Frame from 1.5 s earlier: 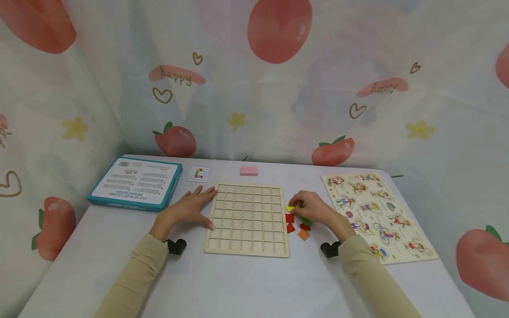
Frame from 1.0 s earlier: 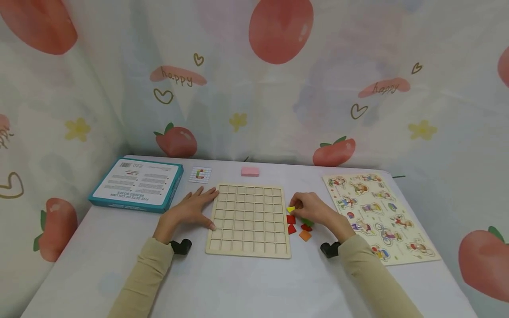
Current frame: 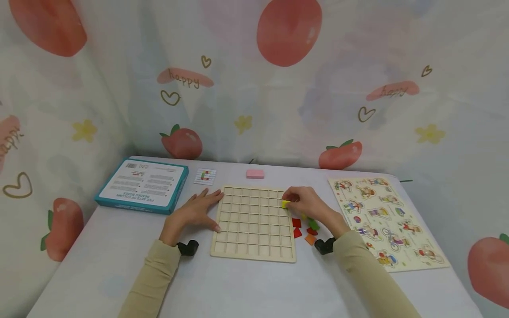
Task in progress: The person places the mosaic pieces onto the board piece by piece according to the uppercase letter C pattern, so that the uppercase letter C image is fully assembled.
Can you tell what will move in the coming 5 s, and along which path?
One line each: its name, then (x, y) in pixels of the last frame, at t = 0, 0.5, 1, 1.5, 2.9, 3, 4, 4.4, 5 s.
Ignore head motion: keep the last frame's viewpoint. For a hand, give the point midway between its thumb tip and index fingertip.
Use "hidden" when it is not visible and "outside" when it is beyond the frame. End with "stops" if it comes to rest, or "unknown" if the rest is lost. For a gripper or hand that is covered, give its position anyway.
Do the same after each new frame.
yellow mosaic piece: (285, 204) (275, 202) (267, 200) stops
red square mosaic piece: (297, 223) (297, 223) (297, 223) (297, 223) (297, 223) (297, 223) (297, 222) (296, 222) (291, 212)
right hand: (293, 202) (283, 201) (275, 198) (271, 199) (294, 205) (298, 208) (306, 222) (305, 222) (300, 209)

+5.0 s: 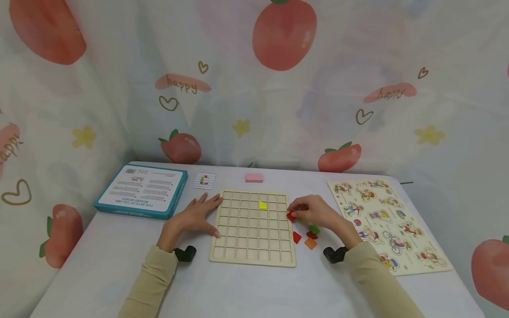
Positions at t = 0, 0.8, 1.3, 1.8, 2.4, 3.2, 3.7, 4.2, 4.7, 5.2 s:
red square mosaic piece: (290, 216) (270, 203) (260, 203) (253, 204) stops
right hand: (299, 212) (280, 202) (270, 201) (263, 203) (266, 203) (291, 207) (305, 211) (312, 218) (311, 219) (305, 218)

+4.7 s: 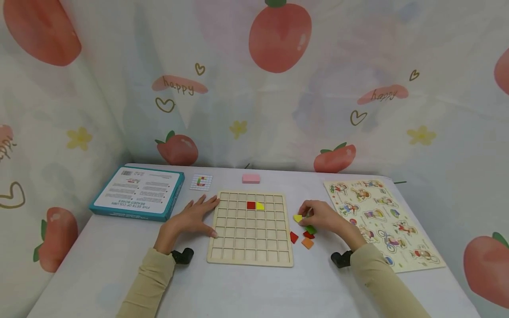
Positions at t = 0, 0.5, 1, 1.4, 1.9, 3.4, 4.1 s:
yellow mosaic piece: (297, 217) (295, 218) (287, 210) (272, 208) (259, 206) (242, 206) (242, 205)
right hand: (308, 219) (302, 218) (293, 210) (281, 208) (268, 203) (250, 202) (271, 203)

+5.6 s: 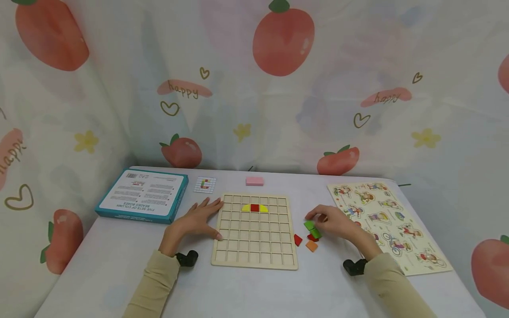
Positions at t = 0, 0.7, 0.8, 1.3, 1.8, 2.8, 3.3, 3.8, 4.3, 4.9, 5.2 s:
green square mosaic piece: (309, 225) (307, 223) (306, 222) (294, 218) (278, 215) (253, 213) (246, 214) stops
right hand: (319, 221) (313, 221) (311, 220) (303, 215) (288, 214) (263, 212) (255, 213) (256, 216) (257, 213) (271, 213) (280, 215)

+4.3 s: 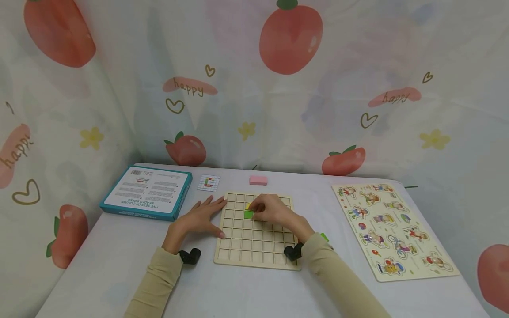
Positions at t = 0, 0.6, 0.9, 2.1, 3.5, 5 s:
green square mosaic piece: (324, 238) hidden hidden (324, 239) (315, 231) (270, 225)
right hand: (261, 212) (275, 213) (283, 215) (320, 228) (322, 229) (281, 223)

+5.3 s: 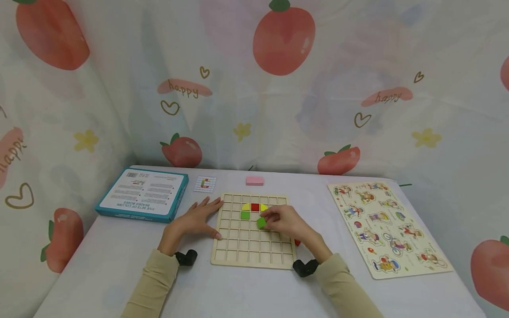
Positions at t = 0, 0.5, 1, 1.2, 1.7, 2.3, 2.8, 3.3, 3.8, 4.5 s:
green square mosaic piece: (262, 223) (250, 222) (244, 223) stops
right hand: (272, 222) (261, 223) (255, 224) (255, 224) (262, 223) (285, 225) (303, 228) (315, 231) (317, 232) (319, 234)

